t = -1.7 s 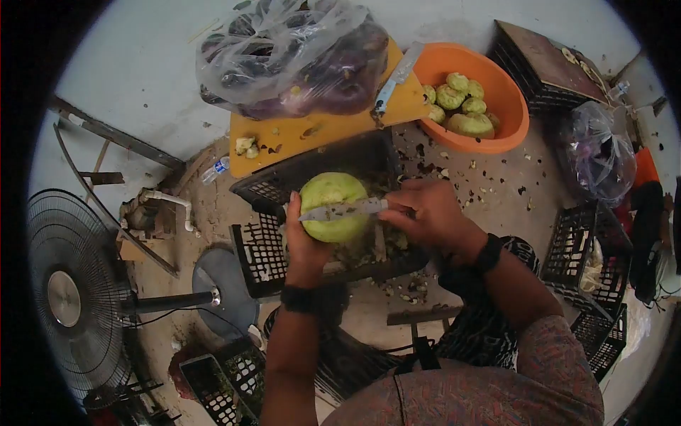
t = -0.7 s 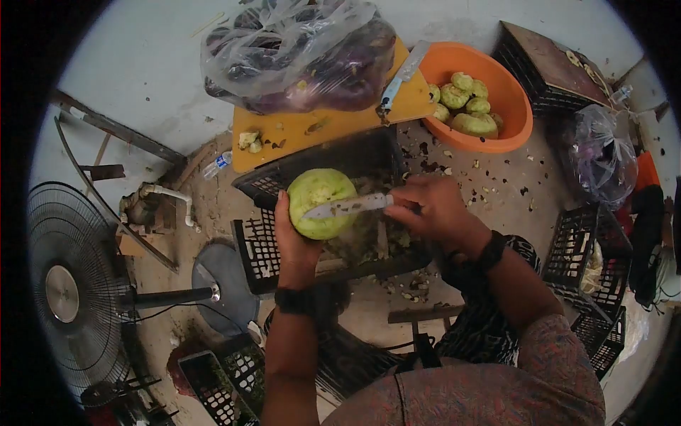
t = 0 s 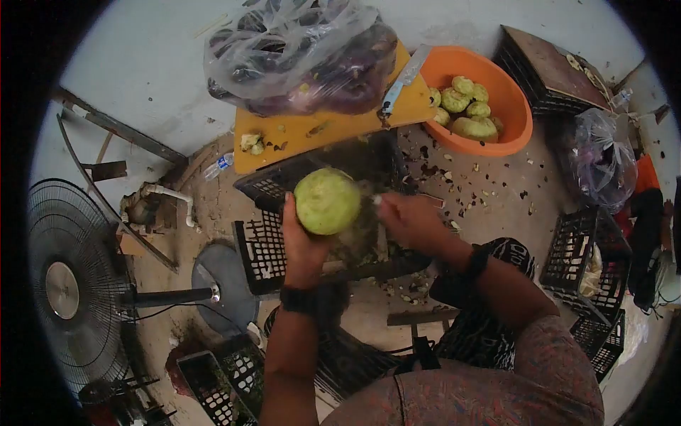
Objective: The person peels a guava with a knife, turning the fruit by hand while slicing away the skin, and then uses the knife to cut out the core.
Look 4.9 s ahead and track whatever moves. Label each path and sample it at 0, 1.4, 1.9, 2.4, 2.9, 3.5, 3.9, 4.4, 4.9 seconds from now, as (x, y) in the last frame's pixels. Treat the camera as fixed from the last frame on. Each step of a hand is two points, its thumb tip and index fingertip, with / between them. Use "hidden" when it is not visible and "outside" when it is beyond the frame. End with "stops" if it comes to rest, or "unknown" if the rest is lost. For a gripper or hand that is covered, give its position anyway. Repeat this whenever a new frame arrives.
pointed steel peeling knife: (367, 195) (322, 215) (330, 200) (321, 215) (323, 212) (325, 211) (347, 185) (328, 211) (353, 176)
right hand: (381, 209)/(382, 202) (361, 235)/(362, 219) (369, 225)/(368, 209) (359, 236)/(358, 217) (362, 234)/(364, 221) (362, 232)/(362, 218) (383, 213)/(379, 198) (366, 235)/(362, 216) (385, 206)/(385, 194)

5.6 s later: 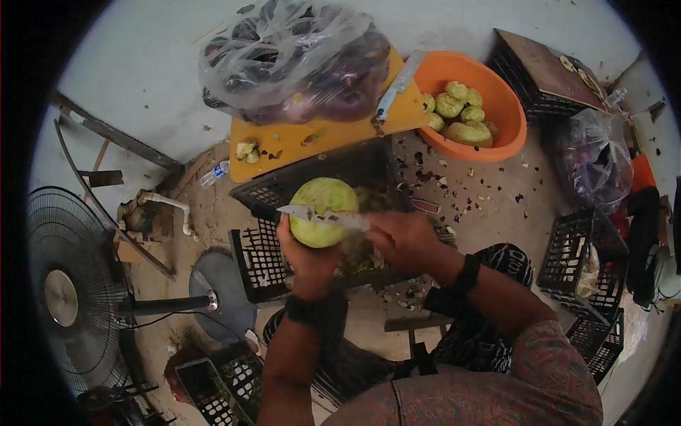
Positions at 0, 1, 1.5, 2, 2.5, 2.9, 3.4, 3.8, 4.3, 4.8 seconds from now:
large round pale green peeled fruit: (323, 212) (318, 208) (318, 209) (313, 212) (306, 215) (297, 213) (310, 211) (317, 212) (300, 212) (328, 210)
pointed steel peeling knife: (329, 216) (308, 226) (313, 225) (321, 222) (338, 206) (339, 201) (341, 195) (344, 198) (363, 188) (327, 208)
left hand: (282, 213)/(311, 190) (280, 212)/(312, 190) (279, 215)/(312, 193) (277, 216)/(306, 195) (270, 221)/(299, 198) (256, 219)/(288, 195) (266, 211)/(303, 186) (275, 211)/(307, 189) (258, 216)/(290, 189) (285, 208)/(320, 189)
right hand: (368, 237)/(366, 224) (348, 247)/(348, 231) (352, 245)/(354, 231) (359, 239)/(364, 228) (368, 232)/(369, 222) (398, 263)/(401, 258) (377, 221)/(377, 208) (377, 220)/(382, 216) (391, 209)/(397, 208) (365, 230)/(366, 216)

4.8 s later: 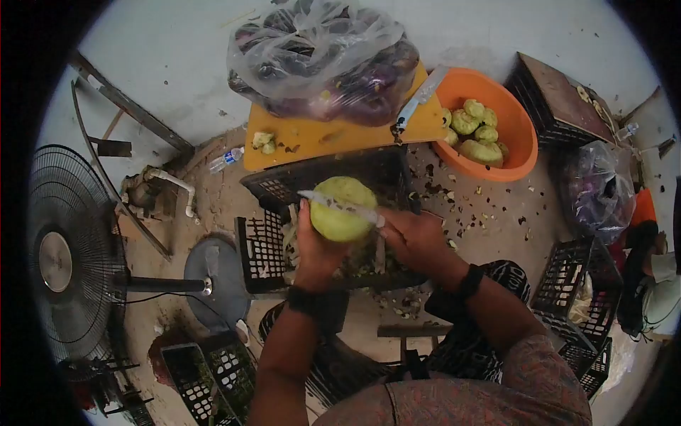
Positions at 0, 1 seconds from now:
large round pale green peeled fruit: (344, 209) (353, 223)
pointed steel peeling knife: (346, 207) (345, 245)
left hand: (302, 201)/(338, 187) (314, 201)/(354, 198)
right hand: (381, 232)/(382, 219) (383, 255)/(387, 243)

